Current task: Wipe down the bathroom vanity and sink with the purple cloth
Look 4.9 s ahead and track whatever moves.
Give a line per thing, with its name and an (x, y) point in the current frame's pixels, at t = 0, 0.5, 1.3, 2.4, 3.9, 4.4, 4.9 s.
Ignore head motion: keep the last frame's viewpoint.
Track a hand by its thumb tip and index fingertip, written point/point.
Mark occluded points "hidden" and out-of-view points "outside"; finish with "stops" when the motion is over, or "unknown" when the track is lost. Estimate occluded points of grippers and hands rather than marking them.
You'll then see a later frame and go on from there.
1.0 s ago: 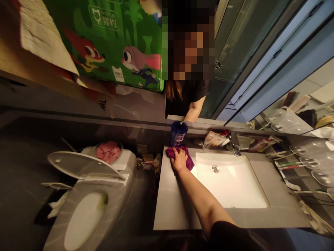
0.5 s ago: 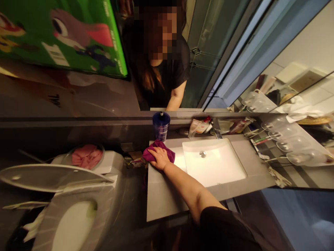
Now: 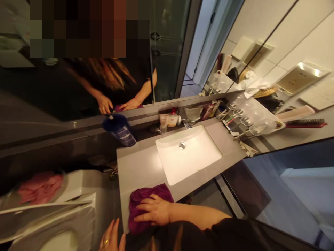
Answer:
purple cloth: (149, 206) (226, 158) (197, 135) (189, 165) (209, 154) (205, 148) (194, 162)
left hand: (127, 227)/(123, 209) (162, 167)/(156, 161) (161, 165)/(155, 160) (161, 166)/(155, 161) (161, 165)/(155, 160) (162, 164)/(155, 159) (163, 162)/(156, 158)
right hand: (149, 226)/(137, 219) (223, 161)/(221, 153) (197, 140)/(190, 135) (189, 166)/(182, 165) (207, 158)/(205, 160) (207, 151)/(200, 149) (197, 169)/(189, 164)

